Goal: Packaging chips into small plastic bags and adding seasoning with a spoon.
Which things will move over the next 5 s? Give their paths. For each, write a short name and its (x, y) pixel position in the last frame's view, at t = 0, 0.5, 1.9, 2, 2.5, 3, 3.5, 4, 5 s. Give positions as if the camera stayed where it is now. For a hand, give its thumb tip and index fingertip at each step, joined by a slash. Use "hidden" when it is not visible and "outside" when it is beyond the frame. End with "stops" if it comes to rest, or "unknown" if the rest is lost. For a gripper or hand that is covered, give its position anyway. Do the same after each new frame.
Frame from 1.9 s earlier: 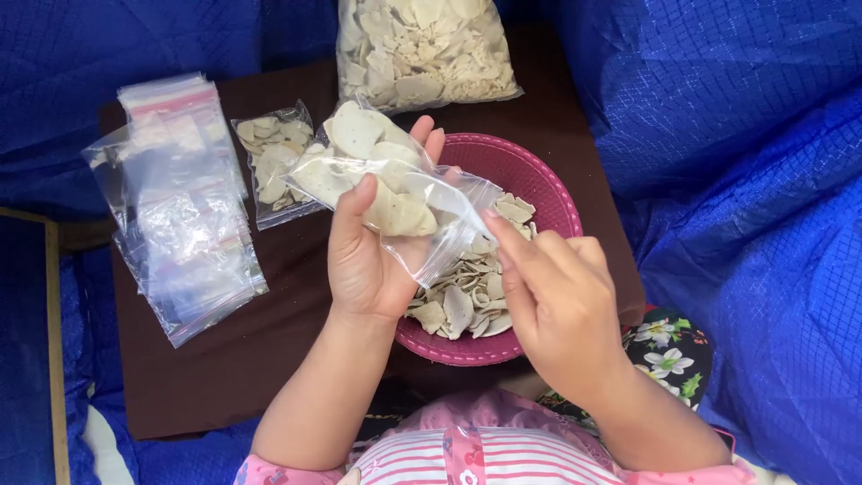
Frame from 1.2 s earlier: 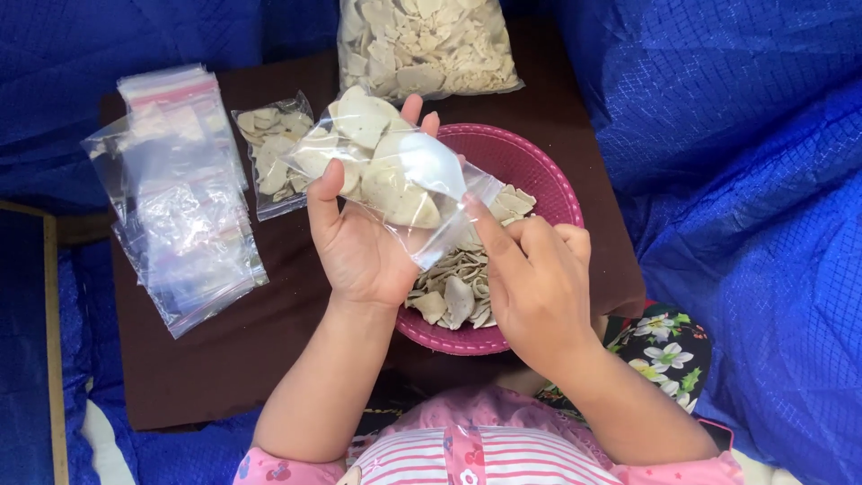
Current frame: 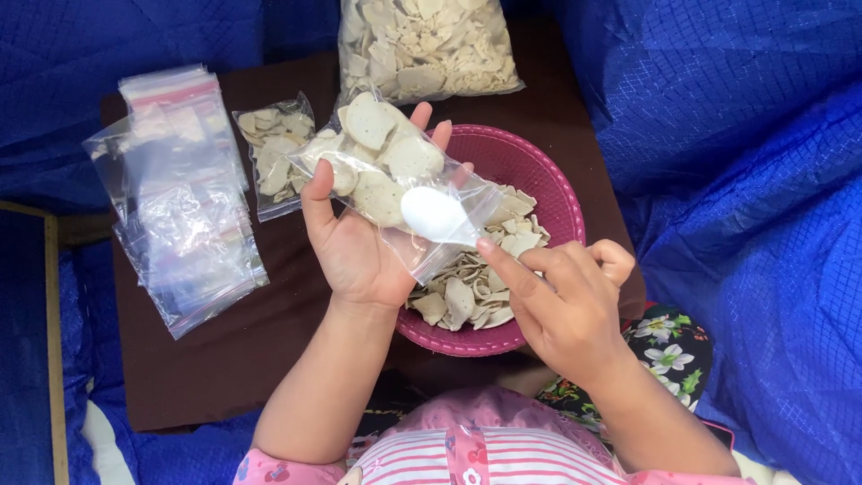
white plastic spoon: (461, 229) (475, 210) (498, 263) (502, 272) (515, 251) (516, 252) (524, 250) (501, 270) (448, 267)
left hand: (323, 167)/(378, 104) (332, 169)/(381, 105) (306, 173)/(359, 108) (307, 174)/(359, 108) (312, 171)/(363, 107) stops
right hand: (512, 273)/(483, 241) (522, 259)/(499, 224) (526, 286)/(525, 274) (537, 293)/(535, 283) (537, 263)/(542, 261) (534, 261)/(543, 259) (546, 260)/(551, 261) (522, 282)/(525, 276) (468, 277)/(459, 267)

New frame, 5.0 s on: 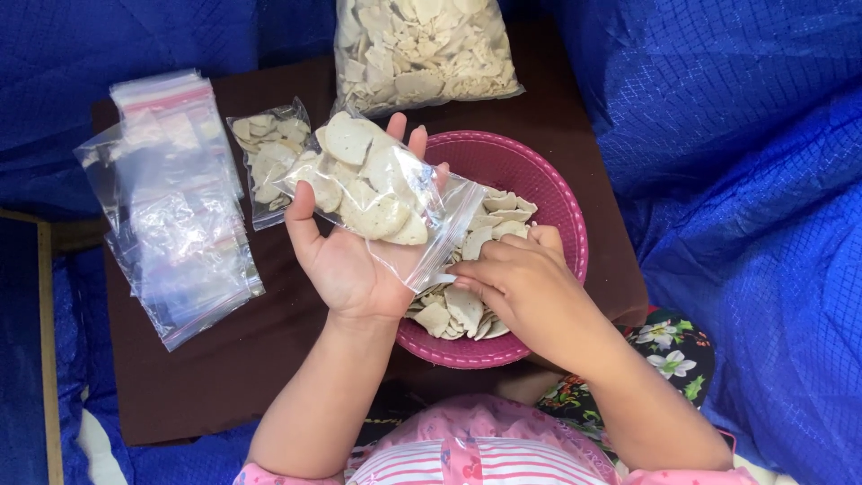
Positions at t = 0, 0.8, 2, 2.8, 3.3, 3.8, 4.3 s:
small clear zip bag of large chips: (377, 193) (383, 192) (374, 241) (386, 234) (382, 234) (397, 234) (385, 231)
white plastic spoon: (443, 278) (547, 270) (503, 232) (508, 242) (525, 249) (505, 239) (571, 264)
left hand: (307, 188)/(357, 120) (311, 186)/(364, 121) (335, 252)/(353, 160) (396, 247)/(412, 171) (420, 263)/(395, 173) (437, 267)/(428, 179) (414, 258)/(404, 175)
right hand: (464, 288)/(454, 278) (591, 288)/(565, 273) (539, 240)/(533, 223) (546, 253)/(552, 252) (564, 259)/(578, 255) (538, 249)/(546, 246) (617, 273)/(619, 265)

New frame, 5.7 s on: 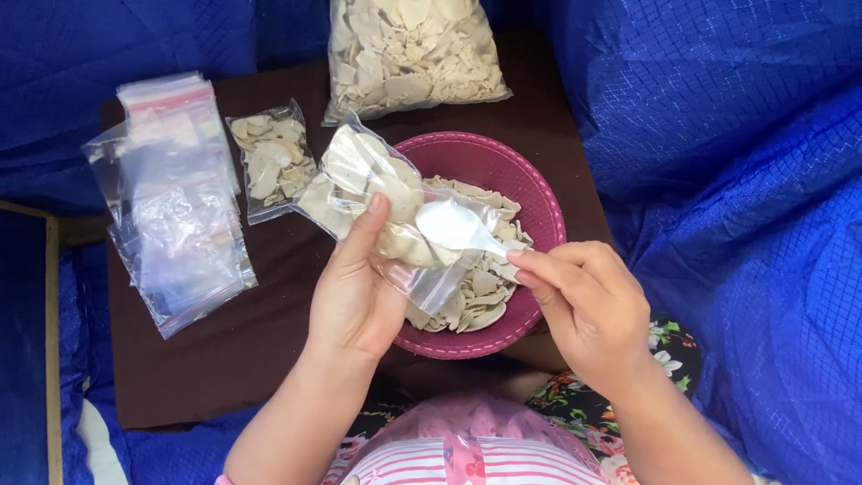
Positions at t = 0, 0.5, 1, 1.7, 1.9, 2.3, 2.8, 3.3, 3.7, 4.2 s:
small clear zip bag of large chips: (391, 213) (393, 211) (390, 207) (399, 213) (397, 205) (404, 191) stops
white plastic spoon: (478, 237) (490, 247) (488, 270) (494, 255) (502, 272) (491, 250) (495, 252) (491, 241) (481, 266) (499, 271)
left hand: (377, 207)/(394, 184) (388, 219)/(398, 205) (395, 225)/(404, 188) (410, 246)/(408, 196) (411, 239)/(405, 186) (413, 219)/(416, 182) (408, 217)/(417, 175) (398, 224)/(408, 187) (400, 235)/(411, 181) (397, 241)/(412, 184)
right hand: (520, 277)/(517, 256) (533, 280)/(531, 269) (532, 297)/(527, 291) (535, 283)/(531, 276) (544, 298)/(542, 291) (531, 285)/(529, 276) (529, 286)/(527, 276) (524, 279)/(519, 265) (517, 303)/(511, 290) (538, 308)/(532, 298)

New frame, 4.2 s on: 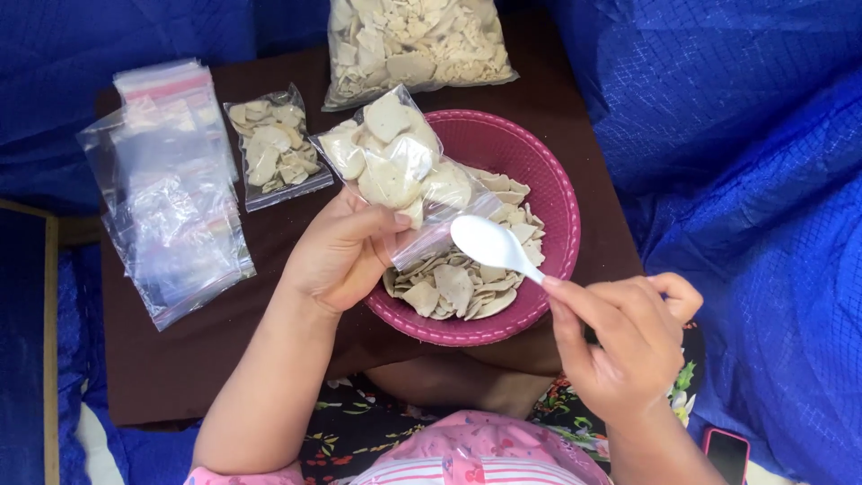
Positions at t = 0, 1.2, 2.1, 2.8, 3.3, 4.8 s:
small clear zip bag of large chips: (401, 171) (388, 165) (367, 152) (355, 181) (406, 168) (404, 154)
white plastic spoon: (512, 255) (504, 242) (519, 208) (469, 211) (459, 266) (488, 318)
left hand: (400, 225)/(414, 165) (390, 232)/(404, 161) (288, 147)/(366, 108) (271, 184)/(349, 121) (306, 157)/(391, 120) (323, 128)/(411, 85)
right hand: (554, 294)/(549, 283) (551, 279)/(546, 267) (563, 221)/(556, 207) (498, 220)/(488, 208) (502, 297)/(492, 281) (491, 279)/(499, 268)

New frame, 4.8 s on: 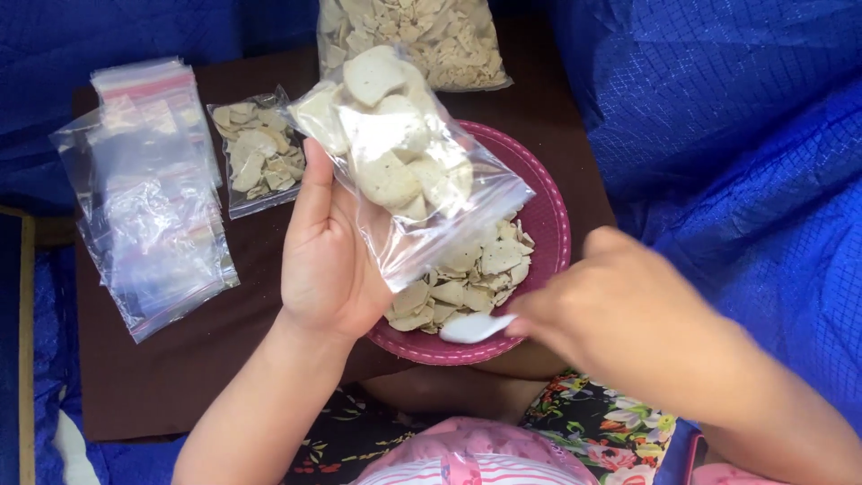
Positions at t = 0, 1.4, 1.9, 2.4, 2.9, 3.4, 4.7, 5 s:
small clear zip bag of large chips: (404, 162) (368, 151) (362, 156) stops
white plastic spoon: (488, 326) (506, 221) (524, 161) (492, 159) (478, 150) (467, 169) (499, 204) (470, 199)
left hand: (323, 135)/(412, 92) (284, 152)/(359, 99) (275, 157)/(361, 105) (276, 162)/(355, 107) (273, 165)/(359, 107) (277, 164)/(353, 107) (285, 166)/(353, 114) (285, 165)/(352, 109)
right hand: (490, 287)/(498, 276) (543, 242)/(530, 221) (558, 176)/(552, 163) (527, 159)/(523, 152) (514, 149)/(511, 144) (502, 168)/(489, 167) (544, 209)/(522, 207) (514, 205)/(496, 200)

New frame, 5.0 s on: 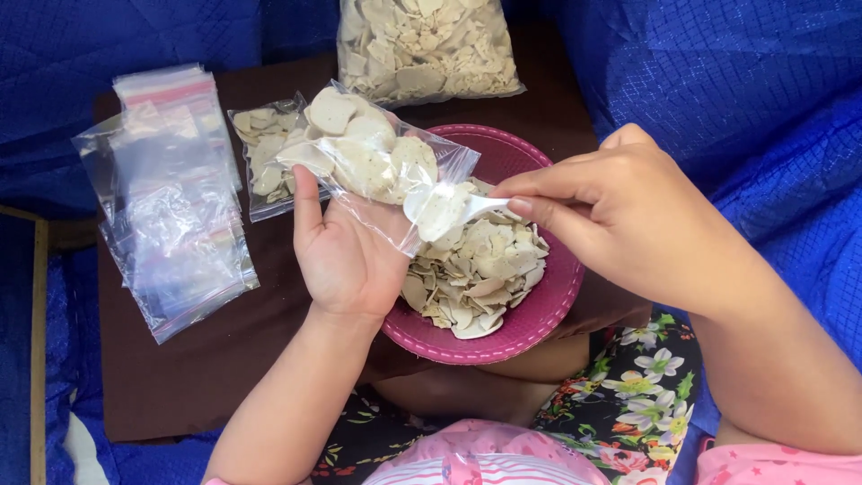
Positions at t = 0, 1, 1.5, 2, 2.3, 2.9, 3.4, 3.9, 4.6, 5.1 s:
small clear zip bag of large chips: (376, 163) (399, 200) (415, 206) (413, 206) (395, 217) (385, 227) (338, 198) (404, 193) (403, 190) (397, 180)
white plastic spoon: (480, 205) hidden hidden (515, 276) (529, 226) (485, 240) (579, 234) (538, 218) (529, 217) (530, 229)
left hand: (297, 167)/(363, 114) (334, 216)/(383, 140) (328, 210)/(412, 149) (397, 220)/(426, 150) (415, 239)/(426, 166) (388, 221)/(392, 181) (319, 188)/(346, 146) (373, 176)/(399, 151) (351, 184)/(393, 141) (326, 184)/(377, 130)

